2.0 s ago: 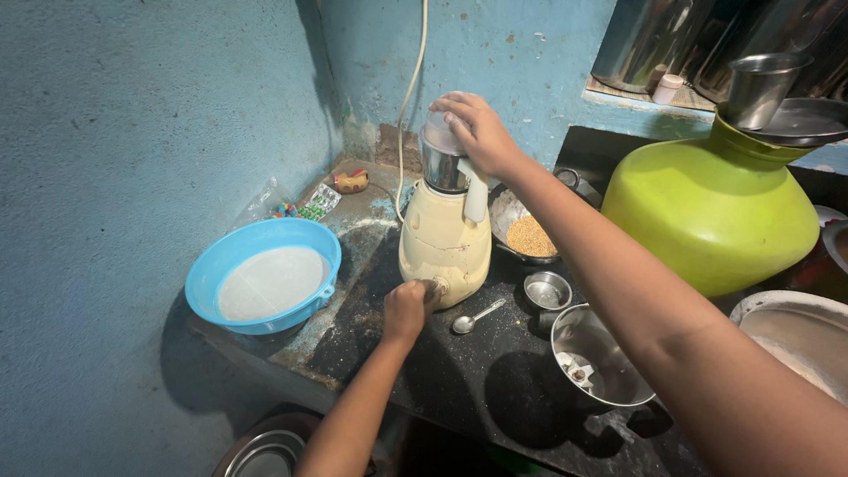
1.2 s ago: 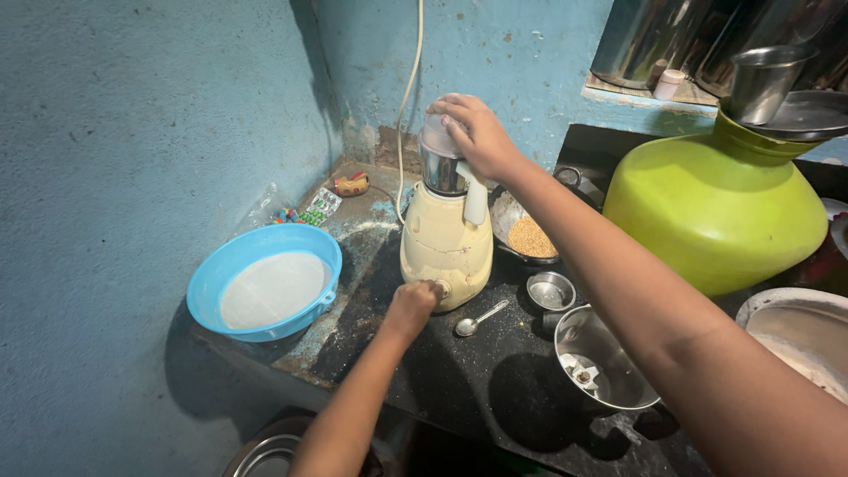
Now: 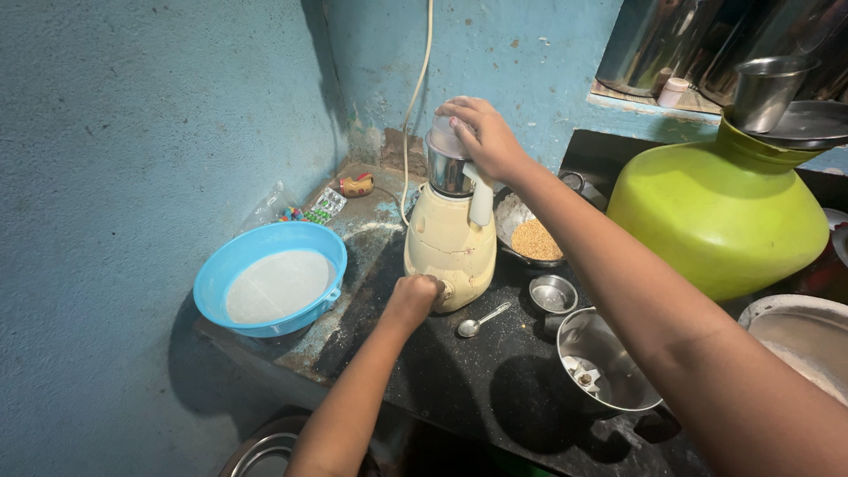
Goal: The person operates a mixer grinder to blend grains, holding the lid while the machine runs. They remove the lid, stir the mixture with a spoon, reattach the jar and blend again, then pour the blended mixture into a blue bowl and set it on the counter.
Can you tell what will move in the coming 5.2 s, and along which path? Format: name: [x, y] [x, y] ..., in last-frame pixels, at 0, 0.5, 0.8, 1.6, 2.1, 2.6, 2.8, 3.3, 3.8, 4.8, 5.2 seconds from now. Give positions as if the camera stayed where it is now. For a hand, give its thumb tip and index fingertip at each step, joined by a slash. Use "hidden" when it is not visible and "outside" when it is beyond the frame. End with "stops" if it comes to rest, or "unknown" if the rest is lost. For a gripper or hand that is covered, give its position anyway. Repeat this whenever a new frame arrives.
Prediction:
left hand: [438, 295]/[437, 295] [443, 294]/[439, 293] [442, 294]/[438, 293] [442, 292]/[437, 293] [442, 292]/[436, 293] [445, 294]/[439, 292] [445, 295]/[437, 294] [447, 293]/[440, 293] [447, 291]/[438, 292] [417, 287]/[412, 283] [413, 286]/[415, 257]
right hand: [455, 123]/[441, 114] [455, 124]/[442, 113] [455, 124]/[442, 113] [455, 123]/[441, 112] [456, 125]/[442, 112] [455, 125]/[441, 113] [455, 125]/[441, 113] [456, 125]/[442, 114] [455, 126]/[441, 114] [454, 124]/[439, 110] [479, 99]/[467, 71]

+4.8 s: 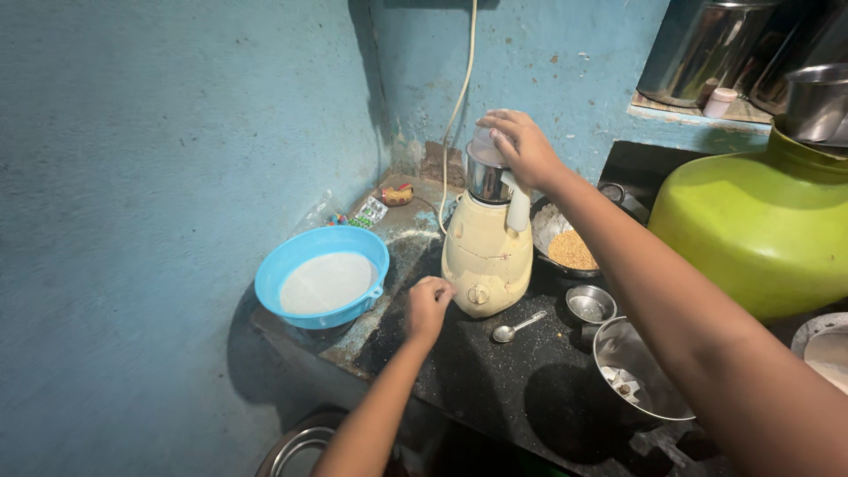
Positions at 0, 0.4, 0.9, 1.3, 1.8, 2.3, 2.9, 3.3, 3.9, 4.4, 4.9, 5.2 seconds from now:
small steel grinder jar with white handle: [489, 180] [491, 183] [491, 183] [491, 183] [493, 177] [492, 173] [491, 174] [504, 152] [526, 178] [488, 265] [467, 354] [476, 355]
clear plastic dome lid: [489, 144] [501, 145] [501, 145] [501, 145] [502, 140] [501, 136] [497, 138] [513, 110] [536, 134] [498, 225] [470, 333] [479, 335]
left hand: [454, 289]/[449, 285] [451, 286]/[455, 259] [471, 282]/[477, 260] [464, 262]/[462, 228] [503, 229]/[449, 180] [509, 217]/[474, 179] [512, 217]/[478, 179] [513, 220]/[471, 172] [509, 233]/[474, 172] [487, 313]/[463, 242] [471, 389]/[464, 342] [478, 386]/[464, 324]
right hand: [496, 137]/[482, 124] [521, 114]/[510, 90] [565, 221]/[576, 216] [554, 224]/[560, 215] [511, 173]/[504, 193] [527, 156]/[509, 192] [541, 148]/[528, 184] [561, 120]/[544, 158] [592, 145]/[572, 186] [551, 239]/[535, 276] [528, 339]/[511, 378] [532, 339]/[517, 378]

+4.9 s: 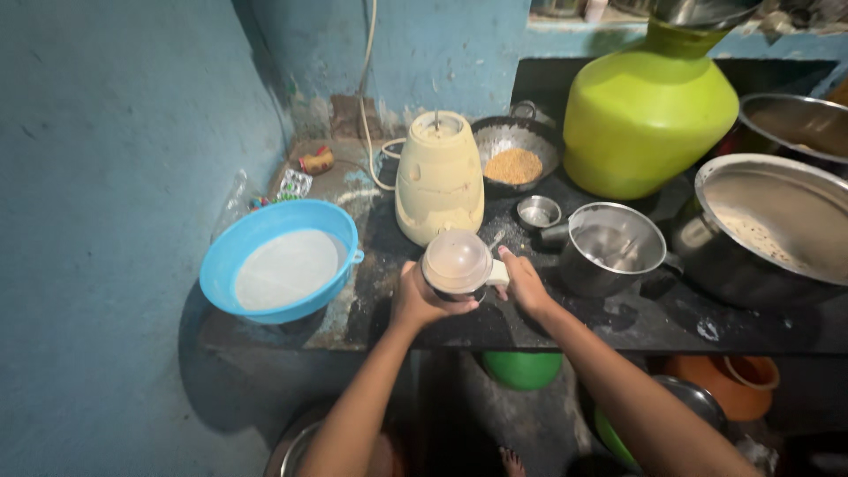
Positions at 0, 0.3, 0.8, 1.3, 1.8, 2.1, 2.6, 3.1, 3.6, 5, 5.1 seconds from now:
clear plastic dome lid: [457, 260] [462, 260] [461, 258] [458, 258] [458, 257] [459, 258] [460, 258] [460, 257] [462, 258] [462, 249] [465, 242]
left hand: [474, 308]/[453, 269] [476, 304]/[446, 255] [476, 302]/[439, 255] [474, 305]/[435, 254] [475, 304]/[438, 254] [476, 303]/[438, 256] [478, 304]/[439, 257] [479, 303]/[438, 254] stops
right hand: [505, 251]/[498, 289] [505, 251]/[501, 289] [499, 252]/[493, 283] [497, 252]/[491, 283] [497, 253]/[492, 282] [497, 253]/[492, 281] [499, 253]/[496, 283] [499, 253]/[495, 280] [500, 256]/[495, 281] [456, 262]/[454, 222] [461, 249]/[457, 217]

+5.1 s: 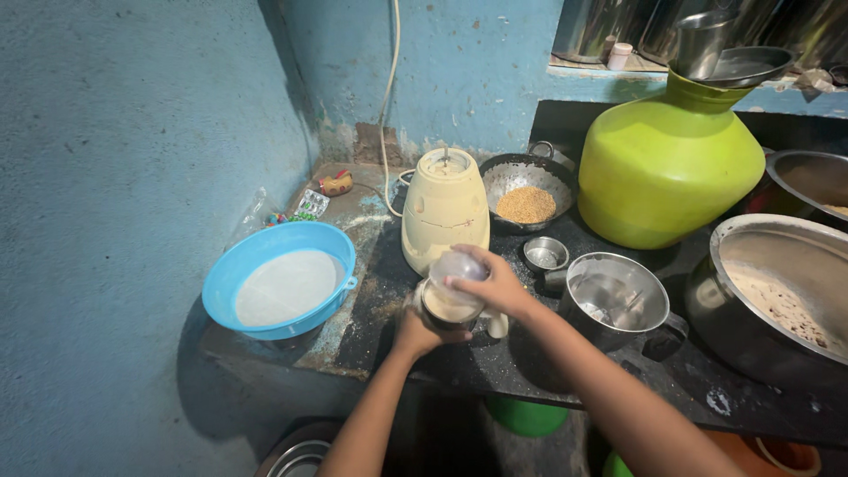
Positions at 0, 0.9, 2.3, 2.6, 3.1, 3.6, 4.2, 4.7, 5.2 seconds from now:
clear plastic dome lid: [457, 277] [472, 260] [477, 262] [475, 262] [478, 263] [476, 268] [464, 278] [462, 281] [482, 257]
left hand: [469, 338]/[439, 284] [477, 323]/[439, 274] [436, 276]/[431, 278] [435, 285]/[423, 287] [427, 281]/[428, 285] [417, 281]/[418, 284] [407, 287]/[407, 290] [406, 285]/[408, 288] [406, 286]/[415, 263]
right hand: [450, 285]/[452, 251] [475, 254]/[469, 239] [475, 253]/[495, 233] [472, 256]/[491, 236] [473, 254]/[490, 237] [465, 263]/[489, 234] [445, 298]/[466, 246] [442, 298]/[468, 245] [483, 246]/[488, 228]

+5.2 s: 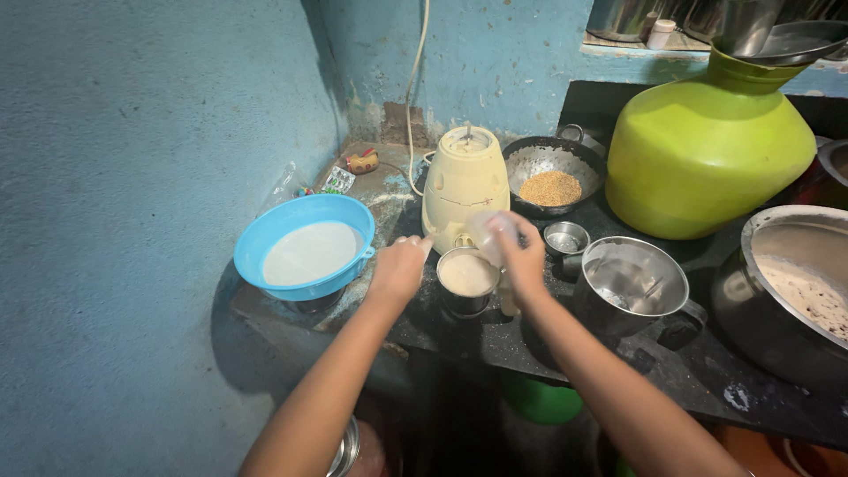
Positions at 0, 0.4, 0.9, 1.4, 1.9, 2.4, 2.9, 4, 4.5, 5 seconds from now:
small steel grinder jar with white handle: [468, 282] [468, 282] [468, 282] [468, 279] [463, 273] [422, 241] [422, 233] [539, 229] [651, 221] outside
clear plastic dome lid: [492, 236] [472, 237] [419, 289] [422, 293] [414, 288] stops
blue plastic sieve bowl: [305, 246] [305, 246] [305, 246] [305, 246] [305, 246] [295, 247] [299, 237] [419, 213] [476, 196] [589, 183]
left hand: [417, 263]/[428, 241] [479, 285]/[445, 182] [418, 326]/[414, 257] [428, 322]/[413, 263] [407, 303]/[391, 274] [237, 256]/[218, 283] [255, 278]/[248, 263] [349, 213]/[351, 206] [403, 193]/[410, 192] [511, 169]/[509, 166]
right hand: [495, 226]/[503, 209] [498, 214]/[461, 224] [501, 231]/[498, 228] [505, 264]/[505, 281] [502, 254]/[493, 281] [471, 219]/[466, 247] [471, 216]/[472, 247] [598, 208]/[586, 243] [681, 211]/[664, 249] outside/[827, 235]

